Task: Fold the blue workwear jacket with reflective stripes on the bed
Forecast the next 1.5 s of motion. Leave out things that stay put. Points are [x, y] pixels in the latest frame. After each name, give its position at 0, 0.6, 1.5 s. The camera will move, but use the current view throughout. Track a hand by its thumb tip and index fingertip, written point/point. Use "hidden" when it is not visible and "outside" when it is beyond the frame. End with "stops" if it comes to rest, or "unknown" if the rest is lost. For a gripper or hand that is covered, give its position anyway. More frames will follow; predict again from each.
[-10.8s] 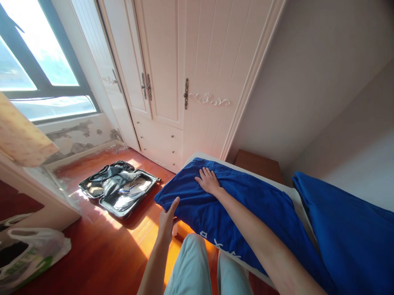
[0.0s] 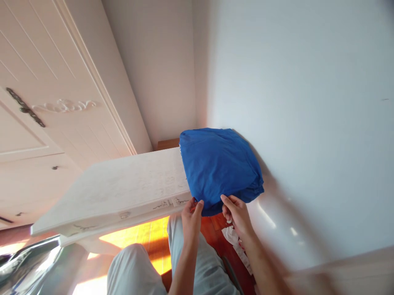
right hand: [222, 196]/[227, 207] [214, 203]/[218, 206] [210, 207]/[211, 215]

